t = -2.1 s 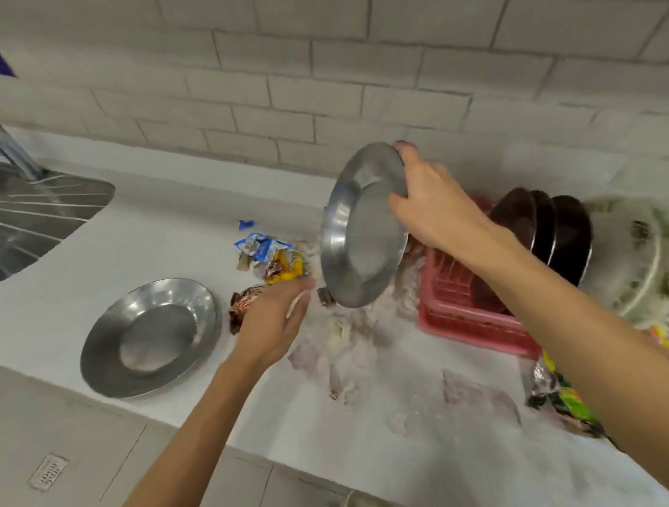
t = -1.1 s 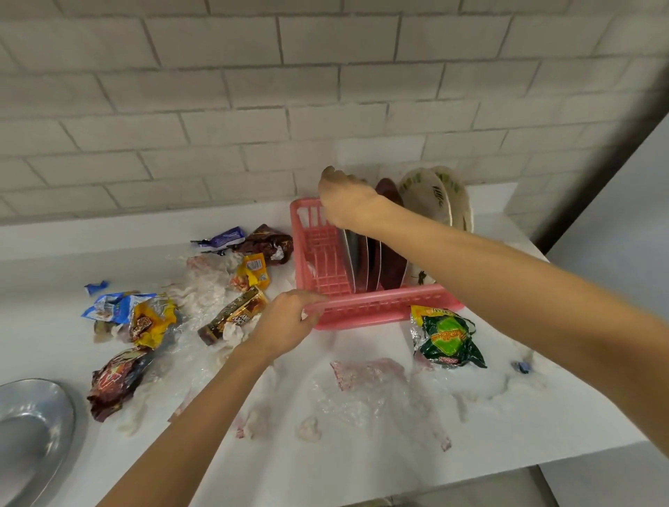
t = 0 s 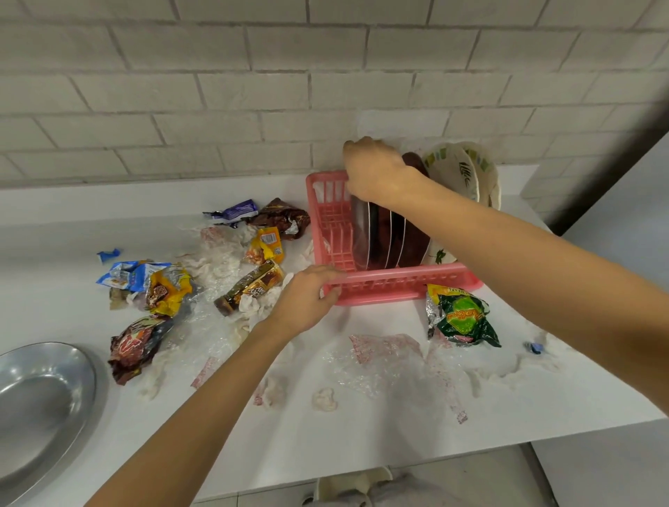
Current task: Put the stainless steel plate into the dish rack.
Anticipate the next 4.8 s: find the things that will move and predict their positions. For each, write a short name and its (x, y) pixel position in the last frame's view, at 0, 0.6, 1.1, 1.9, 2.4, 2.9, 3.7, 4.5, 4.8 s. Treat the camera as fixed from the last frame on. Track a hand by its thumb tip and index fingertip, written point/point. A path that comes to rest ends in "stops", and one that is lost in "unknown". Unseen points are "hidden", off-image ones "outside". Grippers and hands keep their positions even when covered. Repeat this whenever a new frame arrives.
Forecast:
stainless steel plate: (31, 416) (31, 416) (31, 416) (4, 428) (3, 442) outside (259, 213) (351, 226) (345, 226)
left hand: (335, 288)/(349, 276) (238, 308)/(252, 304) outside outside outside outside (230, 277)/(250, 287) (336, 277)/(344, 268) (333, 279)/(344, 269)
right hand: (361, 170)/(356, 158) (264, 294)/(267, 302) (143, 411)/(139, 419) (151, 381)/(139, 392) (140, 382)/(131, 392) (132, 384)/(127, 392) (301, 167)/(301, 165) (342, 164)/(337, 155) (345, 174)/(342, 178)

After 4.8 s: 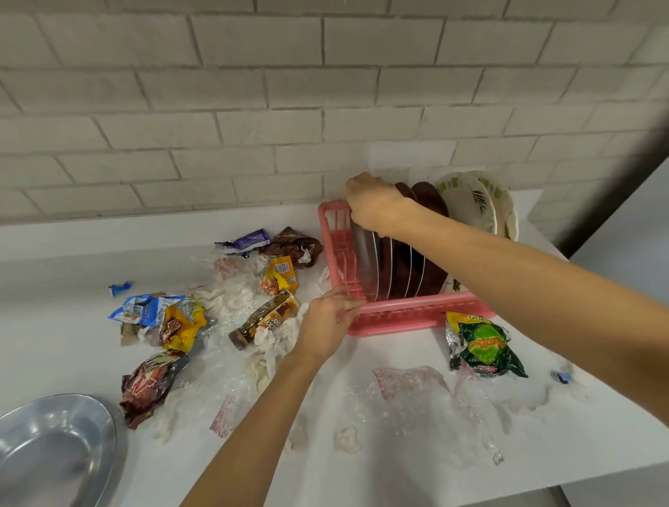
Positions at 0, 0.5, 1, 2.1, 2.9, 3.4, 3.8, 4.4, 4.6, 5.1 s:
stainless steel plate: (47, 455) (47, 455) (47, 455) (47, 455) (5, 504) (99, 352) (300, 219) (366, 249) (364, 257) (353, 257)
left hand: (353, 309)/(364, 299) (352, 308)/(362, 298) (352, 309)/(362, 298) (209, 385)/(218, 372) outside (56, 454)/(65, 441) (279, 304)/(289, 310) (348, 317)/(360, 306) (348, 312)/(358, 304) (345, 311)/(358, 303)
right hand: (366, 205)/(363, 210) (376, 207)/(363, 200) (382, 202)/(367, 202) (254, 355)/(257, 354) (170, 442)/(170, 454) (173, 290)/(175, 290) (335, 169)/(325, 165) (373, 174)/(359, 142) (361, 200)/(357, 173) (358, 196)/(350, 185)

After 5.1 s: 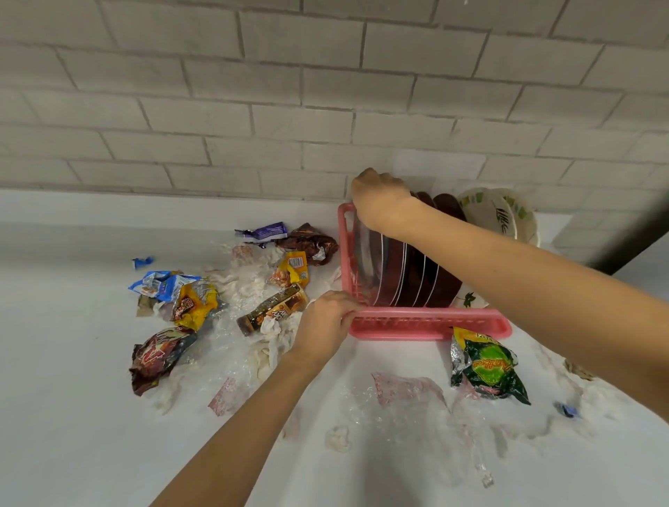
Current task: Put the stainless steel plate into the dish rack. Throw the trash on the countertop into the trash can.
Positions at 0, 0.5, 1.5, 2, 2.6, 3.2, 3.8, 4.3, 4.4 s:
stainless steel plate: (367, 261) (372, 261) (370, 260) (374, 247) stops
clear plastic bag with red print: (405, 399) (405, 399) (405, 399) (405, 399) (405, 399) (419, 405) (474, 454) (558, 481) (556, 475)
clear plastic wrapper with red edge: (473, 437) (473, 437) (473, 437) (473, 437) (473, 437) (437, 400) (471, 437) (474, 420) (482, 426)
left hand: (352, 313)/(365, 307) (350, 316)/(365, 308) (349, 317)/(363, 306) (353, 331)/(363, 324) (432, 454)/(417, 376) (428, 432)/(427, 389) (508, 483)/(532, 482) outside/(585, 489) outside
right hand: (379, 202)/(373, 190) (375, 207)/(376, 194) (375, 210)/(378, 195) (404, 281)/(398, 288) (449, 464)/(455, 416) (485, 451)/(489, 401) outside/(489, 459) (565, 462)/(556, 433) (573, 469)/(559, 461)

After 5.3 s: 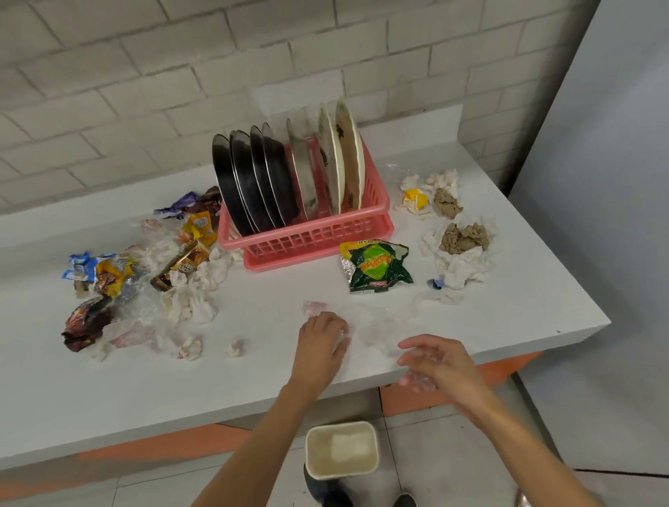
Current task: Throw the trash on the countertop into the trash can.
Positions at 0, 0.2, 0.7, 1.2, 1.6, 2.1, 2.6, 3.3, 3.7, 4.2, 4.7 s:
clear plastic bag with red print: (329, 319) (330, 330) (314, 330) (284, 368) (252, 439) outside outside (319, 444) (326, 447) (335, 452) (337, 461)
clear plastic wrapper with red edge: (418, 374) (412, 370) (359, 356) (356, 400) (349, 439) outside outside (354, 442) (349, 451) (352, 462) (352, 462)
left hand: (346, 339)/(345, 331) (330, 335)/(332, 330) (296, 325)/(312, 323) (306, 361)/(287, 368) (249, 426)/(258, 406) outside outside/(269, 498) (327, 439)/(324, 440) (336, 447)/(335, 440) (337, 440)/(339, 426) (334, 445)/(337, 441)
right hand: (405, 361)/(400, 350) (401, 351)/(391, 347) (335, 341)/(326, 305) (324, 387)/(324, 393) (319, 414)/(325, 457) outside outside/(326, 501) (353, 450)/(345, 446) (358, 458)/(345, 436) (338, 453)/(333, 438) (353, 451)/(354, 439)

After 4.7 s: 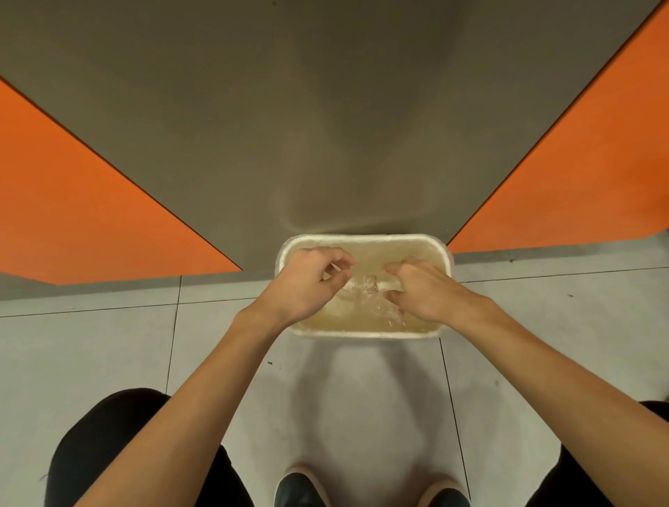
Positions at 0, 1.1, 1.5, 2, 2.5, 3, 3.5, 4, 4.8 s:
left hand: (347, 266)/(355, 262) (333, 263)/(347, 263) (390, 205)/(409, 200) unknown
right hand: (385, 292)/(385, 273) (396, 288)/(392, 297) (454, 211)/(438, 226) unknown

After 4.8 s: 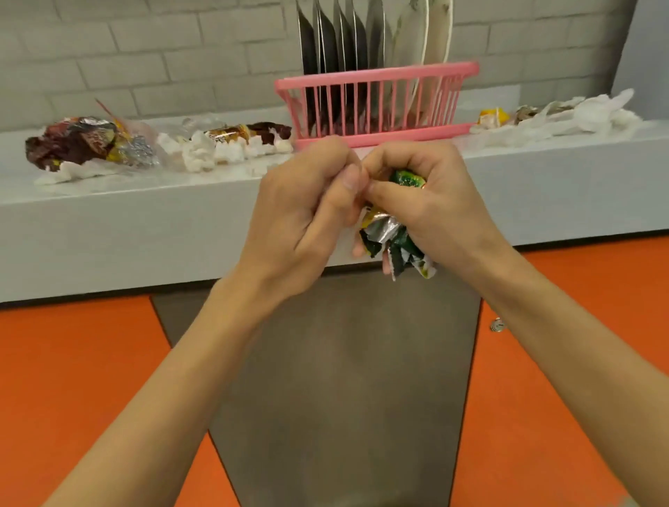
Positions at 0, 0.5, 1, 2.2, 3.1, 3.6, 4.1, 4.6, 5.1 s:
green and yellow snack bag: (397, 225) (430, 453) outside outside outside outside hidden hidden hidden
small white tissue ball: (321, 339) (353, 451) outside hidden hidden hidden hidden hidden hidden
left hand: (342, 162)/(350, 191) (370, 444)/(376, 454) outside outside outside (349, 431)/(360, 420) (293, 189)/(311, 173) (221, 153)/(234, 136) (223, 153)/(225, 144)
right hand: (367, 190)/(353, 198) (400, 389)/(418, 436) outside/(407, 499) outside outside (372, 418)/(368, 435) (365, 154)/(359, 179) (318, 155)/(314, 162) (307, 152)/(306, 138)

